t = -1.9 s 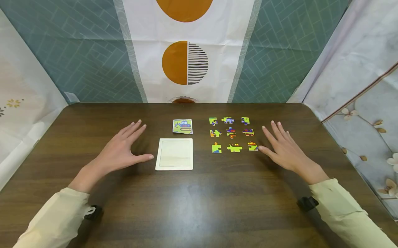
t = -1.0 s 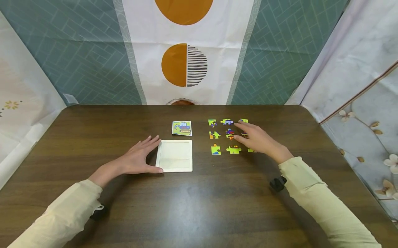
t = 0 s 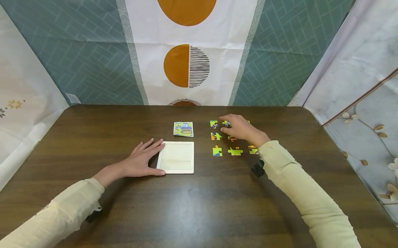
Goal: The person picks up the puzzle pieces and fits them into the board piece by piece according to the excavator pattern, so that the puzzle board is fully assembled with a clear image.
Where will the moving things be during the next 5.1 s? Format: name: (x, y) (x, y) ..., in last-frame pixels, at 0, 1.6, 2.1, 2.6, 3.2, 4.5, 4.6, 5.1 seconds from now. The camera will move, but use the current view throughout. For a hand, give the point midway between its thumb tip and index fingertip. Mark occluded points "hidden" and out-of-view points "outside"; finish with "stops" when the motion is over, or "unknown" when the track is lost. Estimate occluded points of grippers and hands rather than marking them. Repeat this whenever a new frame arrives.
green corner puzzle piece with excavator arm: (214, 124) (214, 125) (215, 123) (211, 124) (203, 129) (174, 145) (172, 145) (167, 148)
right hand: (219, 124) (213, 123) (214, 122) (211, 124) (201, 129) (171, 144) (170, 145) (165, 148)

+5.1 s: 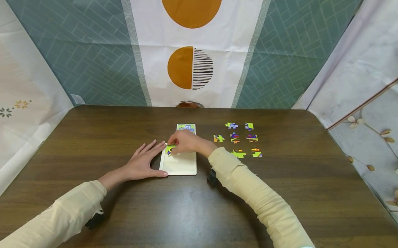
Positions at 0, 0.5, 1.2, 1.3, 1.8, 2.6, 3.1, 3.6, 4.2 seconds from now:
right hand: (168, 150) (168, 150) (168, 150) (168, 150) (168, 150) (174, 146) (185, 138) (209, 120) (229, 121)

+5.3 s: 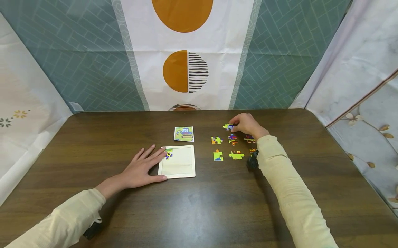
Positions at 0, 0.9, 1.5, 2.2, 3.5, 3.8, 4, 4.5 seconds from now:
green edge puzzle piece with blue excavator cab: (229, 127) (226, 126) (218, 128) (203, 137) (180, 150) (177, 152) stops
right hand: (229, 126) (226, 126) (217, 129) (202, 138) (180, 151) (176, 153) stops

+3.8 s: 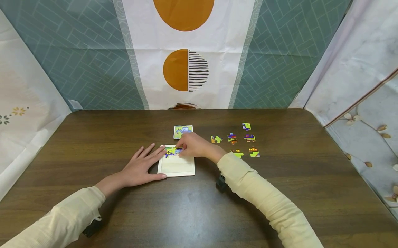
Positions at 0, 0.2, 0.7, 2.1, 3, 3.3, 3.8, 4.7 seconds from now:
right hand: (176, 152) (175, 152) (174, 152) (175, 151) (175, 151) (175, 152) (179, 147) (212, 122)

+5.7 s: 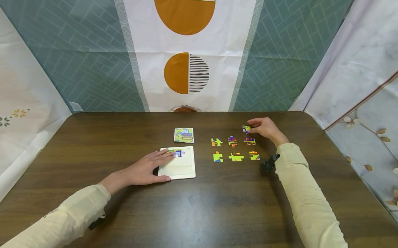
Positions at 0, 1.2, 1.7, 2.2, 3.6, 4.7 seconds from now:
green corner puzzle piece with purple patch: (246, 129) (246, 129) (242, 125) (234, 126) (201, 146) (188, 152)
right hand: (247, 127) (245, 129) (240, 127) (232, 127) (197, 148) (183, 154)

